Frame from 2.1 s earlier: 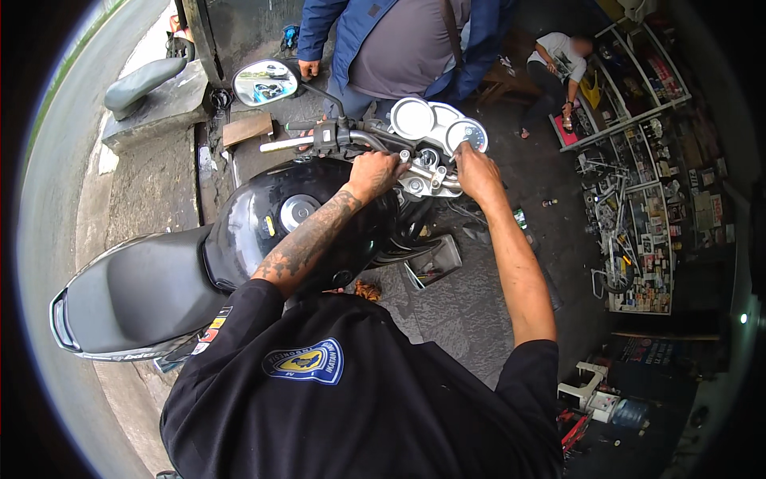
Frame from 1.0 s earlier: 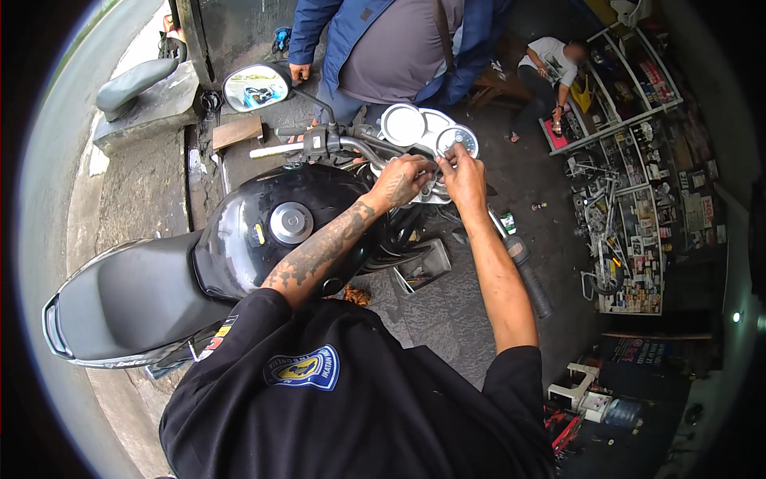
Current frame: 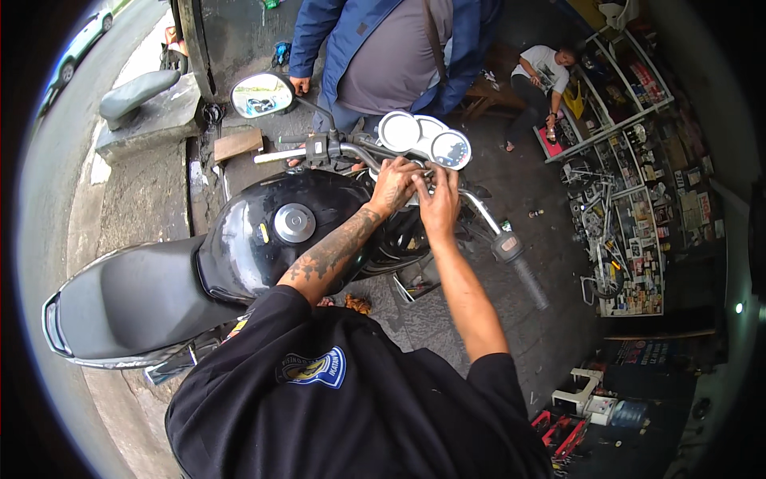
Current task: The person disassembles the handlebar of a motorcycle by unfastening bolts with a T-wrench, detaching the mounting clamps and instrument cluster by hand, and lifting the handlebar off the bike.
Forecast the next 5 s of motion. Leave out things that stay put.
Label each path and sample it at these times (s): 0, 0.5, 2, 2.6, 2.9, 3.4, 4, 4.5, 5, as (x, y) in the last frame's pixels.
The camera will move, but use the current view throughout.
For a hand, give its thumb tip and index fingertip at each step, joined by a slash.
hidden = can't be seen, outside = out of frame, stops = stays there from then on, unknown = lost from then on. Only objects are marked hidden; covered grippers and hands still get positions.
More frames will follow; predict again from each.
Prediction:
right hand: (416, 177)/(430, 164) (438, 169)/(432, 164) (431, 170)/(430, 161) (438, 161)/(436, 160) (429, 174)/(426, 168) (445, 161)/(438, 158) (427, 173)/(420, 163) (426, 170)/(435, 171) (421, 176)/(429, 174)

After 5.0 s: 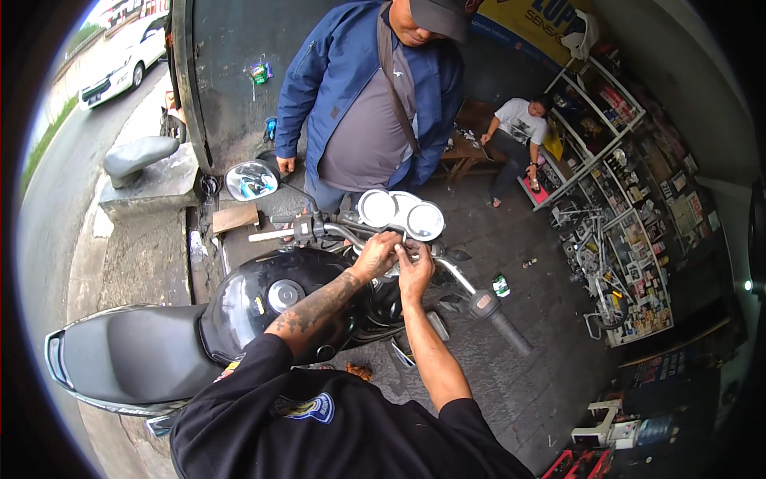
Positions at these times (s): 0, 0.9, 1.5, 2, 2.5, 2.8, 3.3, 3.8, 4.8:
small silver socket tool: (402, 243) (401, 241) (402, 238) (407, 244) (393, 231) (378, 226) (372, 224) (374, 229) (375, 233)
left hand: (400, 253)/(398, 245) (400, 253)/(401, 243) (400, 249)/(400, 243) (401, 255)/(403, 239) (376, 234)/(380, 226) (360, 234)/(366, 223) (372, 230)/(368, 219) (371, 235)/(365, 221) (375, 242)/(372, 239)
right hand: (401, 245)/(408, 242) (401, 245)/(407, 241) (400, 243)/(410, 239) (409, 243)/(408, 237) (394, 227)/(396, 226) (381, 226)/(386, 226) (375, 231)/(376, 221) (377, 233)/(378, 226) (367, 232)/(387, 224)

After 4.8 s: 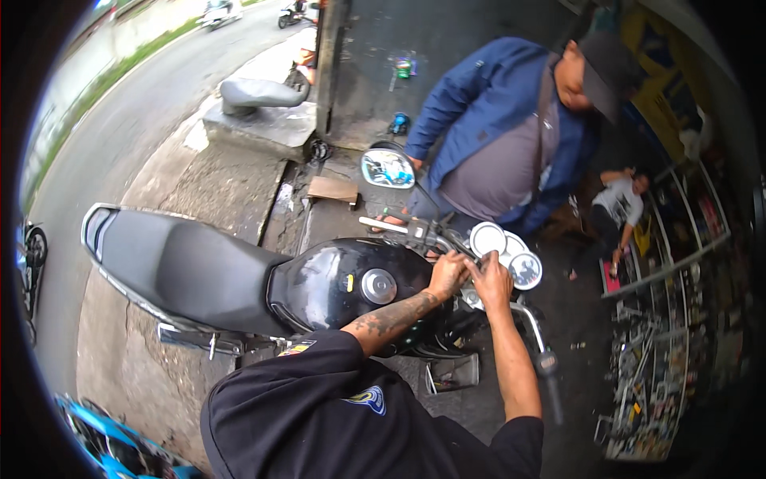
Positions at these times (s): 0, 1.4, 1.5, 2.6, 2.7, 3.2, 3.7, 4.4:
small silver socket tool: (474, 263) (474, 264) (477, 261) (473, 253) (476, 258) (480, 271) (521, 273) (483, 252)
right hand: (468, 260)/(487, 260) (473, 265)/(477, 254) (485, 260)/(485, 254) (481, 249)/(474, 251) (475, 257)/(475, 252) (491, 267)/(490, 255) (515, 270)/(519, 270) (486, 257)/(484, 249)

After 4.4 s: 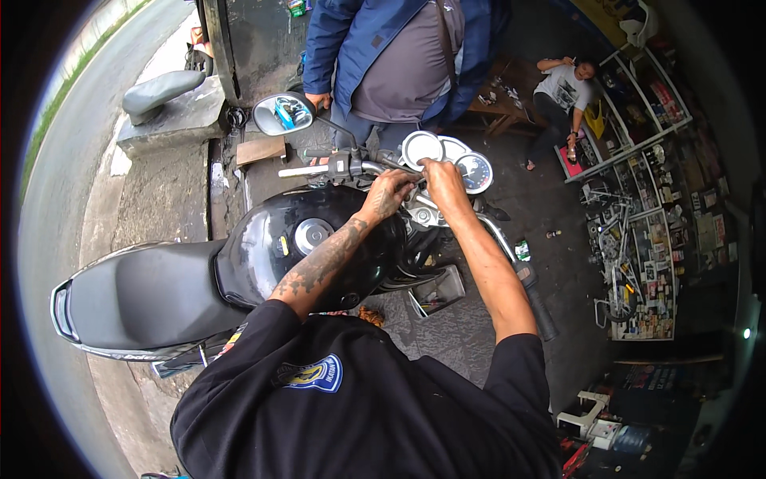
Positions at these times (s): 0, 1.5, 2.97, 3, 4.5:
right hand: (428, 170)/(423, 162) (410, 166)/(406, 161) (415, 181)/(403, 171) (411, 183)/(401, 171) (412, 175)/(407, 164)

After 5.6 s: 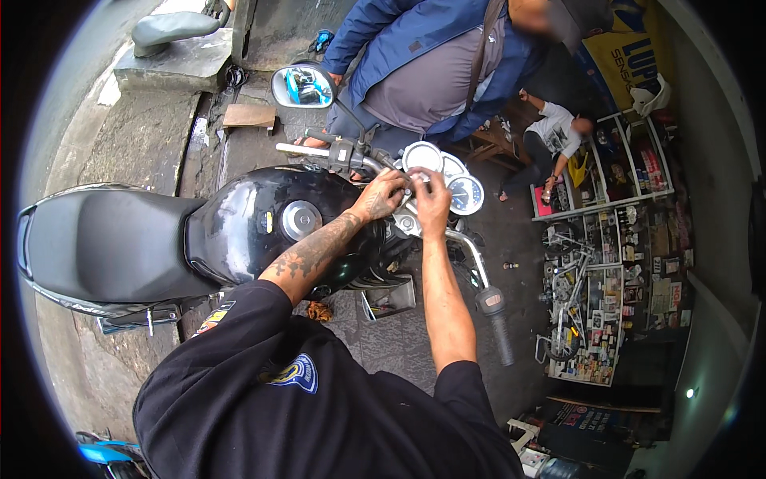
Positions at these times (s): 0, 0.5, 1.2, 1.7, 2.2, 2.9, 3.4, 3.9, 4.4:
left hand: (404, 195)/(409, 187) (412, 193)/(410, 181) (412, 192)/(404, 184) (408, 196)/(405, 184) (412, 199)/(406, 188) (414, 194)/(403, 186) (412, 192)/(399, 190) (408, 194)/(407, 182) (410, 183)/(403, 172)
right hand: (421, 176)/(419, 171) (437, 212)/(455, 212) (435, 215)/(440, 215) (435, 215)/(439, 217) (424, 222)/(438, 222) (430, 219)/(440, 218) (439, 218)/(440, 216) (440, 213)/(439, 205) (437, 218)/(439, 206)

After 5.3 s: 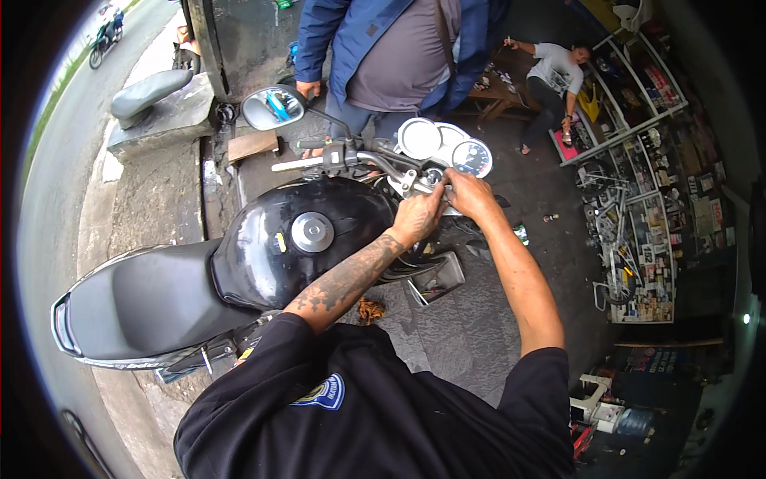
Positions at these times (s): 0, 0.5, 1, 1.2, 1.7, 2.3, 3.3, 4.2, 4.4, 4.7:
left hand: (446, 204)/(438, 190) (415, 184)/(397, 174) (411, 179)/(393, 171) (408, 180)/(391, 167) (400, 182)/(389, 174) (404, 179)/(381, 172) (422, 324)/(424, 309) (489, 368)/(490, 361) (485, 361)/(489, 346) (491, 341)/(494, 325)
right hand: (451, 194)/(448, 179) (431, 210)/(438, 184) (431, 189)/(446, 177) (430, 184)/(442, 181) (407, 219)/(407, 223) (402, 278)/(397, 275) (425, 326)/(415, 329) (478, 372)/(475, 368) (480, 361)/(475, 358) (484, 339)/(478, 335)

